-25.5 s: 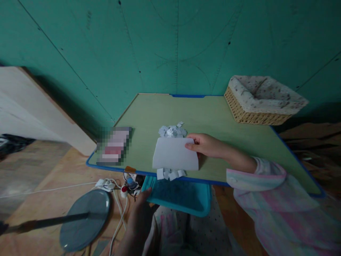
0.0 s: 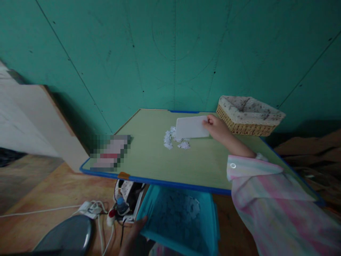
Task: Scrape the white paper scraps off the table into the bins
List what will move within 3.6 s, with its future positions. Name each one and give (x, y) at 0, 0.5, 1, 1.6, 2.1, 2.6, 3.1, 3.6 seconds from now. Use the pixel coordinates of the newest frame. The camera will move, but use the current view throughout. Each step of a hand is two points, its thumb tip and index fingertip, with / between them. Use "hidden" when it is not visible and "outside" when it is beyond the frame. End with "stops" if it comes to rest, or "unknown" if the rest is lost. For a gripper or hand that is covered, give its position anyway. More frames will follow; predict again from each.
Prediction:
white plastic scraper card: (192, 127) (187, 137) (184, 144) (182, 137) (180, 140) (177, 157) (177, 153) (176, 160)
clump of white paper scraps: (182, 144) (177, 157) (178, 168) (177, 168) (177, 168) (179, 176) (178, 176) (179, 181)
right hand: (202, 122)/(206, 125) (196, 128)/(198, 129) (194, 133)/(195, 133) (194, 133)/(196, 131) (191, 136)/(192, 136) (187, 151)/(189, 149) (187, 150)/(190, 148) (187, 156)/(188, 154)

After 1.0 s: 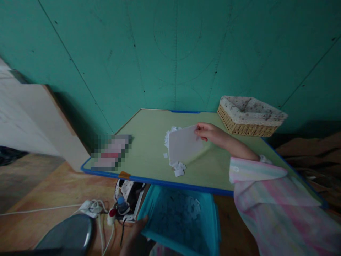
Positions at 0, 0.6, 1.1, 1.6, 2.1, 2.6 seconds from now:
white plastic scraper card: (185, 144) (183, 137) (181, 141) (178, 157) (178, 154) (177, 161)
clump of white paper scraps: (178, 169) (178, 168) (178, 168) (179, 177) (179, 177) (180, 182)
right hand: (195, 133)/(196, 134) (195, 133)/(197, 132) (192, 137)/(193, 136) (188, 152)/(190, 150) (188, 151)/(191, 149) (188, 157)/(189, 154)

